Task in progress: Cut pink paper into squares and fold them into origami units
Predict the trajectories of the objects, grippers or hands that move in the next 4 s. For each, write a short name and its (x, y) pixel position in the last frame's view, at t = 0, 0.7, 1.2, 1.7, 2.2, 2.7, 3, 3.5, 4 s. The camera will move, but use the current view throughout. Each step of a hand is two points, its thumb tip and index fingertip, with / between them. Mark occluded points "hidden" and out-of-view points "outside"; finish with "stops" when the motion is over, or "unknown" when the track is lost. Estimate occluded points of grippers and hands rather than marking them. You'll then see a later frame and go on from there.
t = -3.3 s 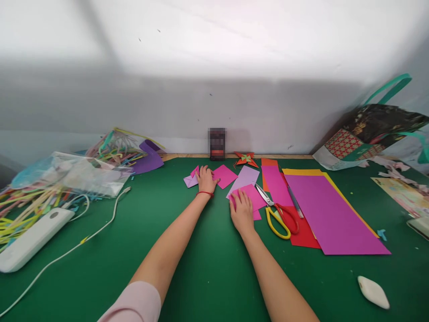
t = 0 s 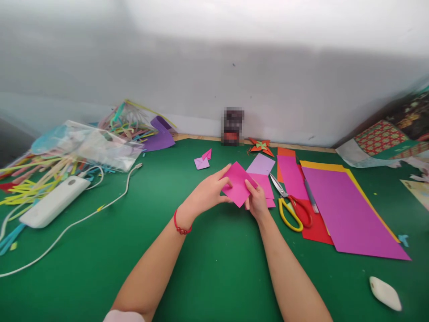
left hand: (230, 201)/(230, 192) (234, 186)/(230, 183) (232, 186)/(231, 190) (232, 187)/(233, 188) (231, 184)/(233, 186) stops

